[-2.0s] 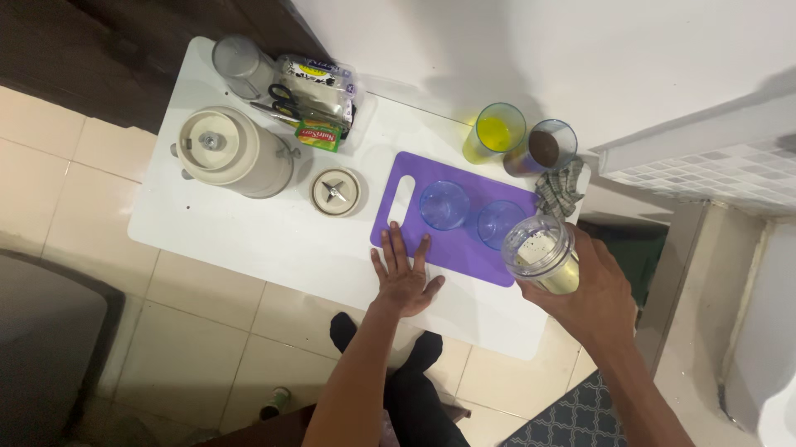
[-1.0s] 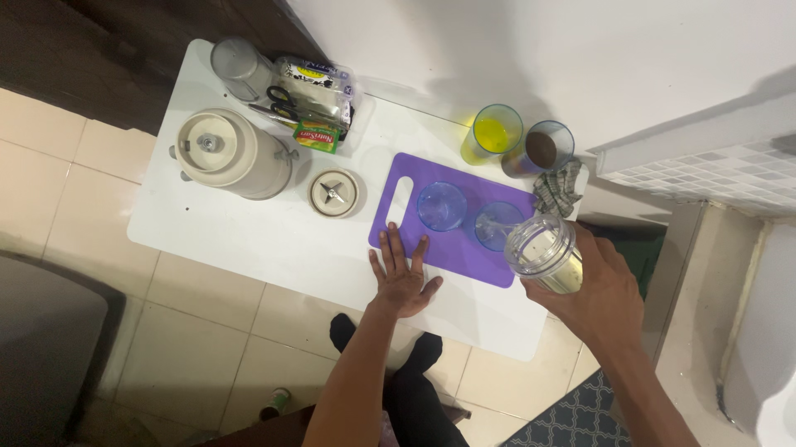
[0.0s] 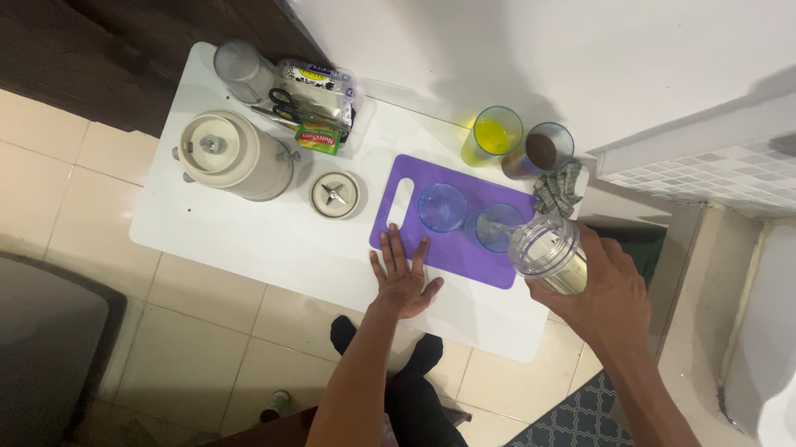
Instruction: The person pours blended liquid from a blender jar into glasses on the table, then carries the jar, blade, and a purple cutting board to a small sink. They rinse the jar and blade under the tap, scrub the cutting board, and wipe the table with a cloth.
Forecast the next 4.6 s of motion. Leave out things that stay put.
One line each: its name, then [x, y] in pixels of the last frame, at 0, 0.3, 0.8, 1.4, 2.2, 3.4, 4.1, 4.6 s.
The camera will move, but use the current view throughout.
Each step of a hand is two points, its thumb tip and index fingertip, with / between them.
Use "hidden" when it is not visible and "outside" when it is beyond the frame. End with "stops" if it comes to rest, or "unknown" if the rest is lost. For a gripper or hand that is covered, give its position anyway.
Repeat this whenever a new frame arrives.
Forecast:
clear blender jar: [551, 255] [552, 254] [553, 253] [550, 251] [549, 253] [486, 246] [472, 230] [471, 223]
right hand: [532, 285]/[573, 225] [532, 285]/[573, 223] [535, 284]/[576, 224] [533, 281]/[572, 221] [523, 277]/[567, 224] [456, 274]/[511, 214] [451, 262]/[497, 201] [454, 257]/[494, 194]

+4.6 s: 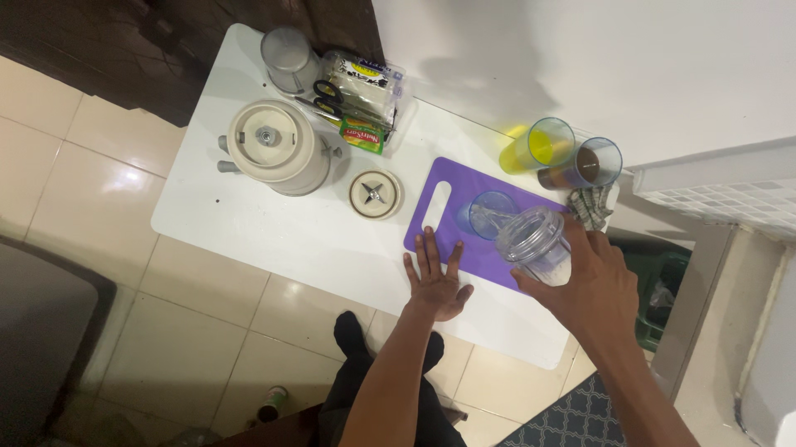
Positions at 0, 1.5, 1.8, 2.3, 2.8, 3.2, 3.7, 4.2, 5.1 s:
clear blender jar: [537, 246] [577, 249] [584, 245] [572, 229] [575, 227] [561, 250] [494, 286] [343, 257] [308, 226]
right hand: [516, 279]/[563, 219] [524, 272]/[552, 201] [532, 271]/[542, 196] [548, 231]/[512, 187] [530, 255]/[515, 189] [514, 266]/[558, 202] [462, 303]/[502, 252] [319, 292]/[353, 220] [394, 259]/[418, 236]

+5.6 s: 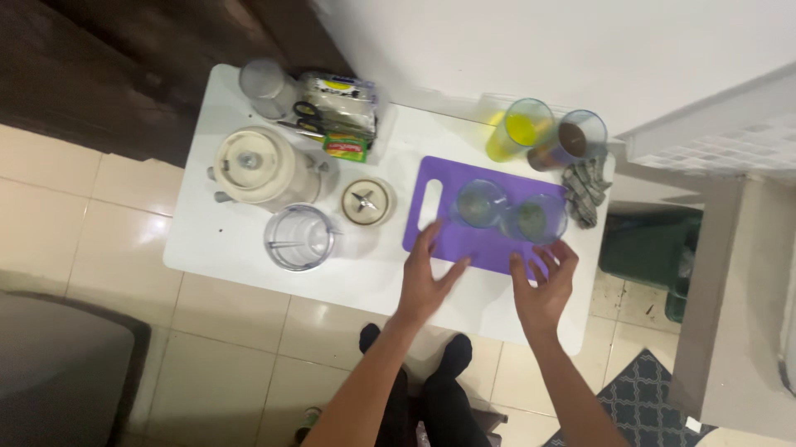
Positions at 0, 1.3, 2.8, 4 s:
translucent blue glass: [534, 220] [497, 190] [465, 116] [457, 120]
translucent blue glass: [478, 204] [434, 174] [414, 104] [411, 110]
grey checked cloth: [585, 190] [585, 190] [585, 190] [471, 194]
left hand: [466, 261]/[438, 220] [452, 193]/[422, 152] [426, 131]/[381, 92] [449, 246]/[412, 203]
right hand: [513, 257]/[553, 239] [471, 206]/[514, 172] [435, 141]/[471, 113] [464, 227]/[469, 207]

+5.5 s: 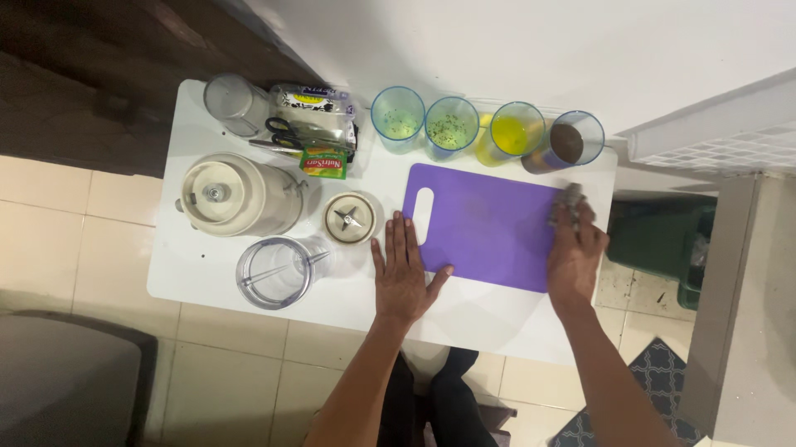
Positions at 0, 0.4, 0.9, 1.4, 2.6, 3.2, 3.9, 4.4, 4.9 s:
clear blender jar: [286, 268] [286, 268] [286, 268] [286, 268] [286, 268] [261, 274] [282, 298] [353, 382] outside
cream blender blade base: [350, 217] [350, 217] [350, 217] [350, 217] [350, 217] [350, 217] [367, 246] [448, 325] [642, 417]
grey checked cloth: [568, 205] [445, 235] [495, 249] [562, 255] [589, 176] [596, 210] stops
left hand: [451, 267]/[403, 222] [444, 273]/[407, 222] [441, 279]/[405, 221] [437, 271]/[403, 220] [418, 276]/[392, 233] [292, 287]/[219, 263] [295, 303]/[243, 267] [380, 424]/[331, 359] outside
right hand: [558, 240]/[558, 208] [458, 283]/[436, 249] [503, 285]/[487, 258] [563, 292]/[549, 257] [565, 220]/[589, 187] [317, 262]/[336, 209] [317, 288]/[339, 233] [404, 398]/[465, 338] outside

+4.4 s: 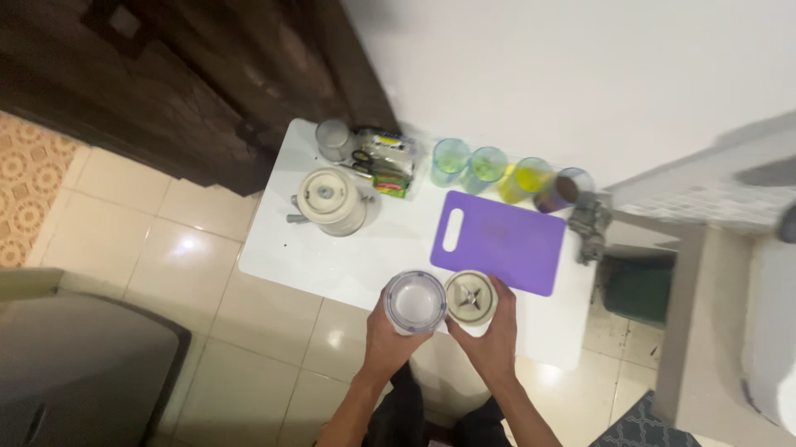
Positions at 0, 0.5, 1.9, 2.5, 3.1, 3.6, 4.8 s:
clear blender jar: [414, 304] [580, 374] outside outside outside outside outside
cream blender blade base: [470, 298] [616, 369] outside outside outside outside outside
left hand: [434, 326]/[406, 281] [641, 426]/[602, 363] outside outside outside outside outside
right hand: [447, 318]/[493, 277] [633, 417]/[714, 377] outside outside outside outside outside

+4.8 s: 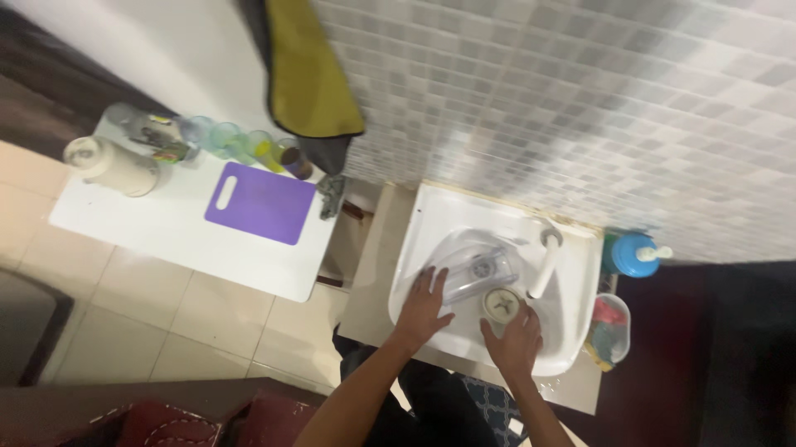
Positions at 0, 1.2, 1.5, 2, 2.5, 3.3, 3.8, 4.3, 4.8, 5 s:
clear blender jar: [473, 274] [488, 267] stops
purple cutting board: [260, 202] [260, 202] [260, 202] [260, 202] [260, 202] [257, 195] [238, 220] [294, 250] [377, 288] [401, 290]
left hand: [452, 317]/[444, 268] [127, 324]/[116, 307] [107, 305]/[98, 292] [155, 232]/[157, 220] [172, 176]/[170, 164] [186, 182]/[178, 169] [155, 200]/[159, 193] [186, 221]/[196, 216] [280, 269]/[288, 260] [314, 264]/[323, 255]
right hand: [482, 322]/[524, 299] [177, 307]/[186, 289] [153, 285]/[161, 267] [258, 208]/[271, 180] [275, 190]/[284, 175] [259, 201]/[281, 200] [247, 232]/[257, 230] [317, 291]/[333, 274] [416, 344]/[431, 329] [436, 352]/[456, 338]

